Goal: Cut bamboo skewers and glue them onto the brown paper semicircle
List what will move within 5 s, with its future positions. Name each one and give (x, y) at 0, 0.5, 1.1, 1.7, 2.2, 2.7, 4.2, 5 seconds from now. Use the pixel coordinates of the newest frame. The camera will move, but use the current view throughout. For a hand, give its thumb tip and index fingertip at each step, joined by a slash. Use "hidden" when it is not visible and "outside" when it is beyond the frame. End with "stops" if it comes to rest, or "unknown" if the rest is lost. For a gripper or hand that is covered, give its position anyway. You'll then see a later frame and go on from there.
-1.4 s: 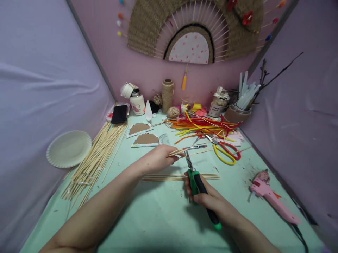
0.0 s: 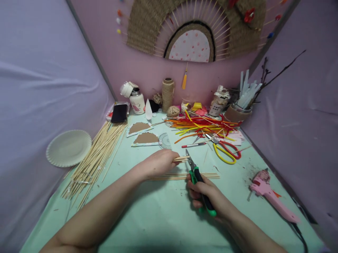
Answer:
green and black pruning shears: (198, 179) (200, 175) (204, 178) (224, 167) (222, 203) (198, 203) (188, 196) (188, 196)
bunch of bamboo skewers: (176, 160) (158, 143) (137, 155) stops
small bunch of bamboo skewers: (178, 177) (178, 177) (178, 177) (178, 177) (184, 177) (177, 162) (174, 168) (174, 168)
left hand: (175, 163)/(176, 168) (157, 147)/(157, 150) (151, 159)/(151, 152) (179, 170)/(179, 174) (176, 166)/(177, 171) (179, 161)/(183, 164) (177, 168)/(183, 173) (177, 168)/(183, 173)
right hand: (189, 185)/(189, 180) (197, 184)/(190, 173) (202, 189)/(193, 174) (228, 176)/(214, 162) (236, 226)/(212, 195) (196, 224)/(186, 198) (183, 213)/(178, 193) (180, 208)/(179, 196)

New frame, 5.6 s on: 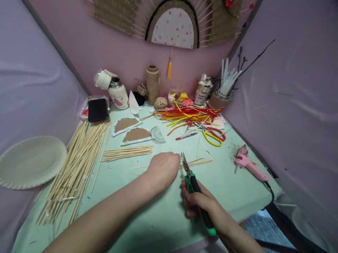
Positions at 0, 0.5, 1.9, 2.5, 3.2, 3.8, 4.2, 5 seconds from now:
green and black pruning shears: (191, 184) (208, 177) (198, 183) (196, 182) (196, 182) stops
small bunch of bamboo skewers: (179, 162) (179, 163) (175, 150) (179, 154) (179, 155) (179, 155) (181, 157) (179, 159)
left hand: (171, 162)/(174, 166) (174, 161)/(174, 164) (177, 151)/(179, 155) (177, 156)/(183, 157) (177, 157)/(184, 158) (177, 158)/(184, 159) (180, 158)/(178, 165) (175, 159)/(173, 165)
right hand: (186, 194)/(184, 186) (205, 186)/(197, 175) (198, 200)/(190, 188) (196, 197)/(187, 185) (196, 196)/(190, 188) (194, 194)/(187, 184) (192, 192)/(187, 184) (189, 190)/(188, 182)

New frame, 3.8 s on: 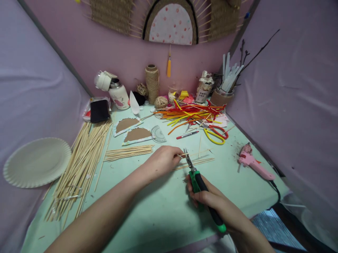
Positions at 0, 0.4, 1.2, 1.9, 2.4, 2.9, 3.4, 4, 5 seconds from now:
green and black pruning shears: (196, 180) (196, 180) (195, 178) (208, 176) (209, 176) (213, 177) (210, 174) (210, 175) (199, 176)
small bunch of bamboo skewers: (179, 155) (182, 156) (180, 158) (181, 160) (182, 190) (179, 151) (181, 156) (181, 159) (174, 142)
left hand: (177, 157)/(185, 158) (181, 157)/(178, 164) (175, 158)/(174, 164) (176, 162)/(177, 166) (170, 206)/(175, 196) (174, 153)/(173, 158) (176, 159)/(177, 163) (176, 161)/(176, 165) (174, 150)/(180, 149)
right hand: (195, 194)/(188, 183) (192, 191)/(188, 183) (190, 189)/(189, 181) (211, 188)/(198, 175) (213, 188)/(199, 174) (218, 188)/(202, 173) (217, 185)/(200, 172) (217, 187)/(200, 173) (197, 195)/(189, 180)

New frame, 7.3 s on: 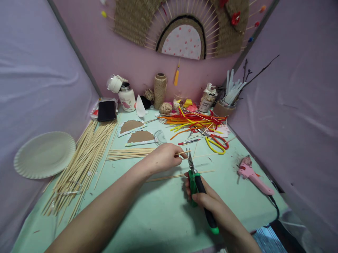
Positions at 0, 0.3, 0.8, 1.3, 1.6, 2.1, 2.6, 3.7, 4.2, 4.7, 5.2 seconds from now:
green and black pruning shears: (195, 182) (195, 182) (197, 183) (206, 181) (211, 182) (212, 185) (199, 184) (197, 184) (197, 183) (197, 183) (204, 182)
small bunch of bamboo skewers: (180, 153) (180, 154) (184, 158) (184, 159) (185, 167) (181, 154) (176, 146) (180, 155) stops
left hand: (177, 159)/(187, 159) (178, 159)/(187, 159) (182, 162)/(179, 168) (182, 161)/(179, 167) (179, 172)/(181, 175) (178, 161)/(179, 164) (179, 153)/(182, 152) (181, 161)/(188, 160) (181, 161)/(188, 160) (183, 160)/(186, 162) (182, 159)/(177, 164)
right hand: (194, 195)/(185, 180) (193, 195)/(186, 182) (192, 195)/(189, 188) (206, 192)/(197, 179) (214, 191)/(202, 178) (219, 200)/(200, 180) (199, 201)/(189, 181) (198, 199)/(188, 182) (197, 198)/(188, 182) (194, 196)/(189, 184) (201, 193)/(195, 181)

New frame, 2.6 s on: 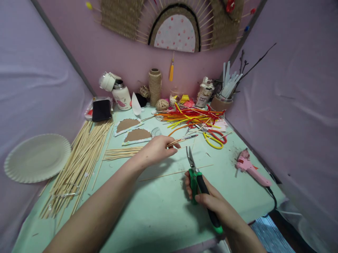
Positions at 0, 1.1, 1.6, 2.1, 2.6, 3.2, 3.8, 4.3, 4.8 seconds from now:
green and black pruning shears: (196, 180) (195, 180) (195, 179) (195, 179) (202, 178) (218, 175) (200, 181) (196, 180) (196, 180)
small bunch of bamboo skewers: (172, 143) (177, 152) (178, 152) (179, 152) (179, 152) (183, 167) (170, 143) stops
left hand: (175, 150)/(179, 149) (178, 157)/(185, 156) (178, 158)/(186, 157) (180, 157)/(184, 158) (179, 155)/(174, 161) (178, 167)/(177, 171) (171, 149)/(176, 148) (173, 148)/(178, 149) (179, 152)/(176, 152)
right hand: (196, 196)/(186, 178) (195, 195)/(186, 178) (195, 194)/(186, 178) (192, 192)/(186, 181) (199, 188)/(193, 177) (221, 188)/(207, 171) (200, 198)/(190, 177) (196, 197)/(188, 180) (196, 196)/(188, 180)

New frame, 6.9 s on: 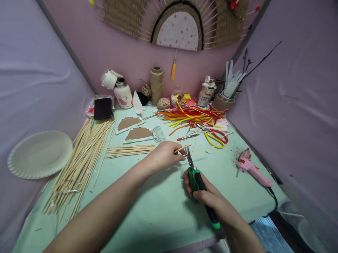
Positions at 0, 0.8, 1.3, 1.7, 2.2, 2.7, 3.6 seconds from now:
green and black pruning shears: (195, 179) (195, 178) (215, 151) (207, 137) (232, 132) (263, 133) (304, 137)
small bunch of bamboo skewers: (180, 150) (180, 150) (156, 121) (151, 134) (144, 144) (135, 146) (135, 146)
left hand: (184, 158)/(185, 157) (183, 158)/(181, 160) (158, 127)/(155, 135) (150, 140)/(148, 143) (144, 143)/(144, 143) (192, 148)/(185, 145) (207, 125)/(204, 126)
right hand: (194, 193)/(188, 180) (190, 191)/(187, 181) (212, 160)/(205, 148) (207, 143)/(200, 134) (231, 139)/(219, 128) (258, 132)/(243, 126) (296, 129)/(280, 126)

